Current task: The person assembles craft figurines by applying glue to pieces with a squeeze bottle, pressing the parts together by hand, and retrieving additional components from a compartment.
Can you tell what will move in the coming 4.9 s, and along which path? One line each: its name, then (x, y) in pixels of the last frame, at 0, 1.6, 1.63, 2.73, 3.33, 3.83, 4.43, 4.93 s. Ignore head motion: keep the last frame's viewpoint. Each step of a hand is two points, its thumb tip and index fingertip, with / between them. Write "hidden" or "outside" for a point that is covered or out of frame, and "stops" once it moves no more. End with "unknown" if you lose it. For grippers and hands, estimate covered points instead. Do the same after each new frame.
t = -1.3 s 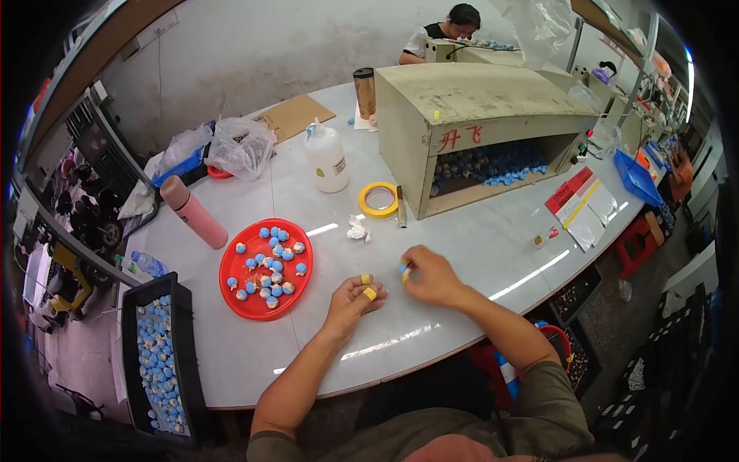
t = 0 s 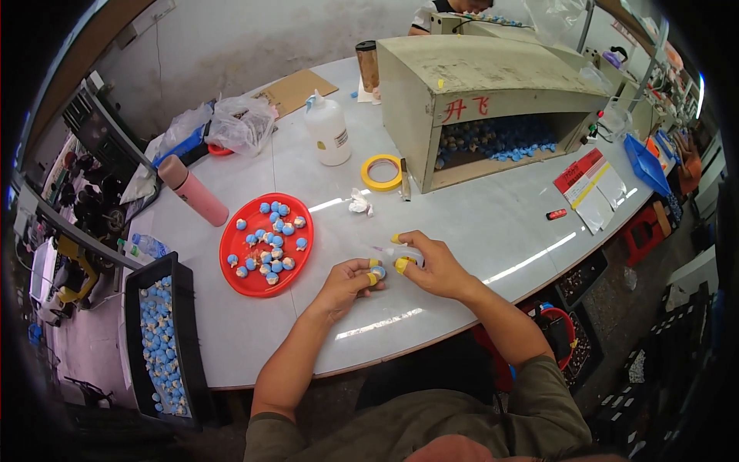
small clear glue squeeze bottle: (403, 255) (407, 279) (407, 280) (407, 280) (412, 275) (422, 269) (541, 224) (562, 231)
right hand: (404, 264)/(402, 247) (402, 282)/(405, 271) (402, 283)/(405, 272) (401, 280)/(404, 273) (406, 277)/(410, 268) (413, 272)/(418, 260) (534, 225)/(540, 219) (555, 228)/(566, 223)

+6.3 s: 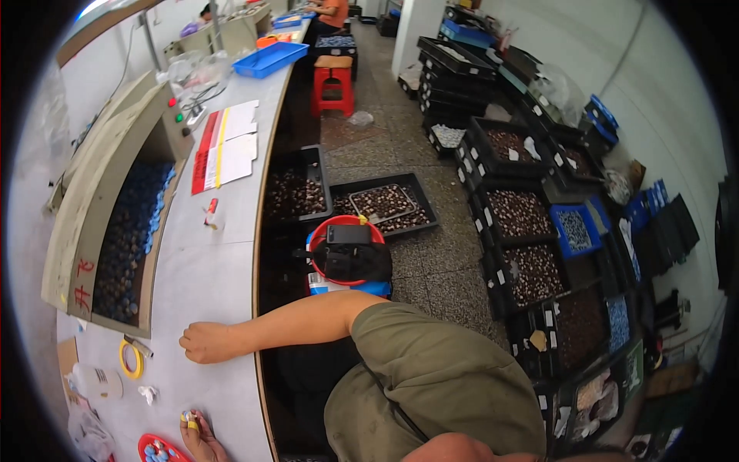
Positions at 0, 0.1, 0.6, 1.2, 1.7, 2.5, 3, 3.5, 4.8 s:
small blue cap piece: hidden hidden hidden (206, 356) (212, 353) (179, 421) (180, 424) (191, 407) (194, 403)
left hand: (187, 410)/(185, 401) (183, 410)/(178, 400) (189, 426)/(183, 421) (201, 410)/(191, 411) (188, 422)/(186, 416) (188, 432)/(186, 421) (187, 439)/(185, 426) (190, 419)/(190, 409) (193, 411)/(192, 403)
right hand: (202, 351)/(204, 346) (203, 361)/(206, 356) (209, 366)/(211, 361) (210, 358)/(204, 355) (216, 354)/(209, 349) (188, 424)/(178, 417) (187, 426)/(179, 420) (193, 407)/(183, 404) (197, 399)/(186, 400)

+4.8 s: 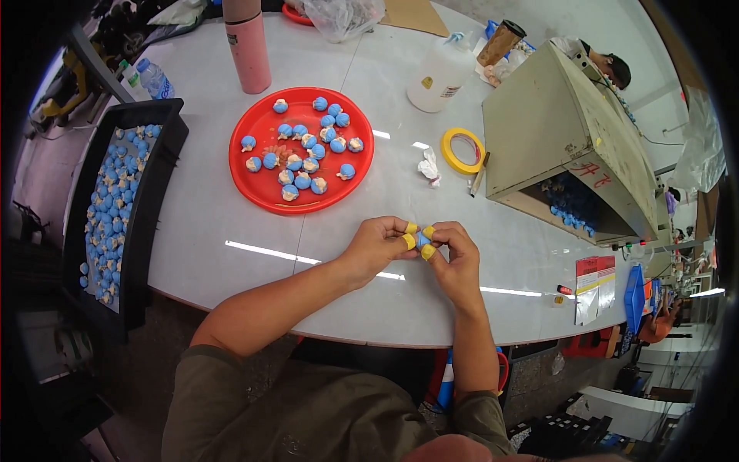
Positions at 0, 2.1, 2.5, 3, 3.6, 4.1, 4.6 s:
blue and cream figurine: (420, 240) (416, 250) (411, 223) (412, 233) stops
small blue cap piece: (423, 240) hidden (412, 219) (412, 233) stops
left hand: (414, 235)/(418, 231) (416, 240)/(417, 243) (410, 220)/(408, 216) (406, 230)/(407, 225) (403, 237)/(406, 234) (404, 236)/(406, 231) (404, 234)/(403, 226)
right hand: (427, 248)/(432, 236) (426, 236)/(429, 251) (428, 229)/(426, 223) (421, 237)/(419, 228) (417, 243)/(417, 237) (416, 240)/(415, 233) (417, 241)/(417, 227)

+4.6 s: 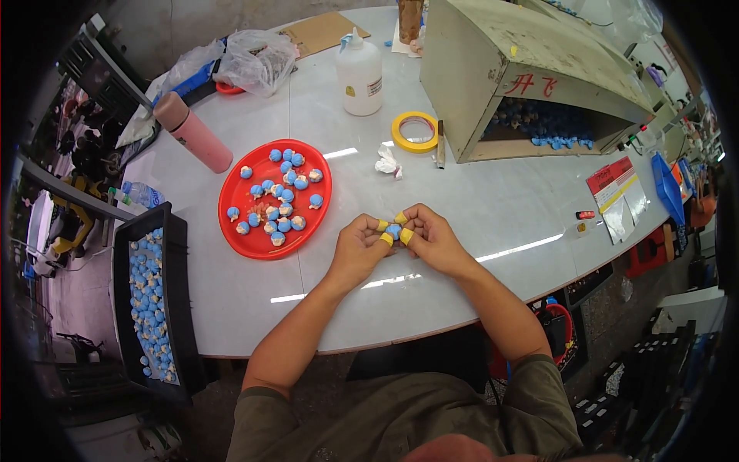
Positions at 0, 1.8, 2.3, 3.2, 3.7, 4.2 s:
blue and cream figurine: (394, 231) (383, 220) (378, 215) (389, 239) stops
small blue cap piece: (394, 231) (383, 220) (378, 215) (389, 239) stops
crumpled white tissue: (388, 163) (389, 204) (415, 190) (406, 190) stops
left hand: (390, 234)/(388, 227) (387, 225)/(383, 210) (379, 217)/(381, 206) (400, 239)/(401, 231) stops
right hand: (405, 235)/(399, 222) (401, 220)/(400, 208) (420, 201)/(424, 190) (414, 239)/(414, 230) (414, 240)/(414, 232) (414, 236)/(410, 226)

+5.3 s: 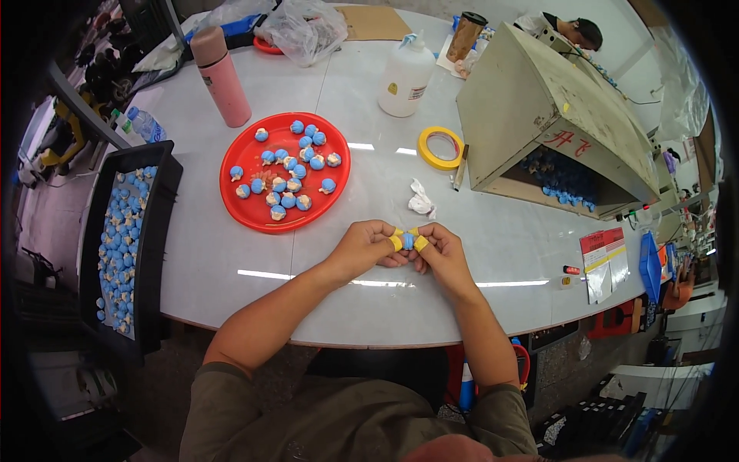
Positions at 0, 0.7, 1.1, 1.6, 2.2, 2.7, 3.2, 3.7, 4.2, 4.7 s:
small clear glue squeeze bottle: (566, 281) (566, 281) (566, 281) (566, 281) (566, 281) (566, 281) (561, 277) (459, 265) (444, 288) (440, 286)
blue and cream figurine: (408, 240) (399, 232) (323, 175) stops
small blue cap piece: (408, 240) (399, 232) (323, 175) stops
blue and cream figurine: hidden hidden hidden hidden (519, 184) (387, 233) (393, 245) (399, 255) (405, 272) (405, 273)
left hand: (401, 236)/(404, 236) (398, 234)/(400, 231) (317, 181)/(340, 177) (367, 205)/(380, 205) (382, 221)/(389, 216) (391, 231)/(393, 225) (397, 246)/(400, 235) (402, 260)/(403, 247) (405, 275)/(408, 262) (407, 278)/(409, 267)
right hand: (418, 240)/(414, 236) (413, 237)/(411, 228) (433, 221)/(433, 210) (516, 186)/(524, 175) (519, 187)/(525, 182) (409, 259)/(419, 240) (555, 275)/(569, 280) (449, 265)/(460, 246) (432, 285)/(443, 273) (429, 284)/(439, 272)

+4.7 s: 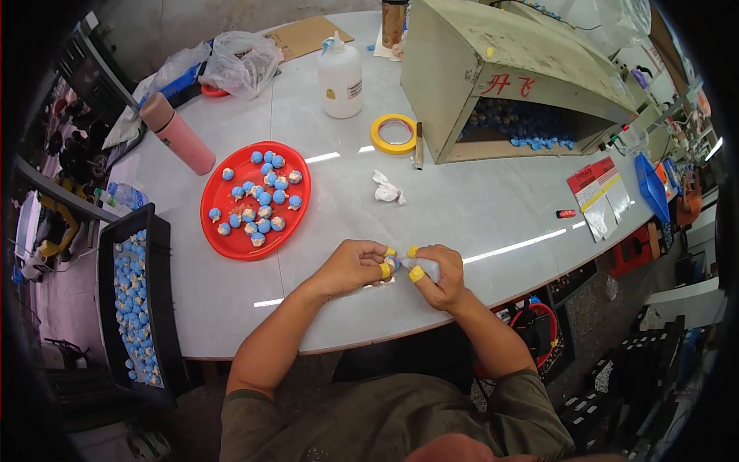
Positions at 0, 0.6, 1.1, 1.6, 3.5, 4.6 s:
small clear glue squeeze bottle: (424, 268) (419, 276) (420, 276) (422, 276) (547, 220) (547, 220)
blue and cream figurine: (390, 264) (385, 259) (384, 259) (385, 261) (375, 246) (371, 219)
left hand: (392, 269)/(395, 258) (388, 260)/(389, 253) (387, 259)/(388, 253) (389, 261)/(390, 254) (375, 247)/(376, 238) (373, 222)/(370, 215)
right hand: (414, 269)/(419, 254) (411, 272)/(417, 264) (410, 276)/(415, 264) (411, 275)/(415, 263) (552, 221)/(571, 219) (398, 219)/(395, 208)

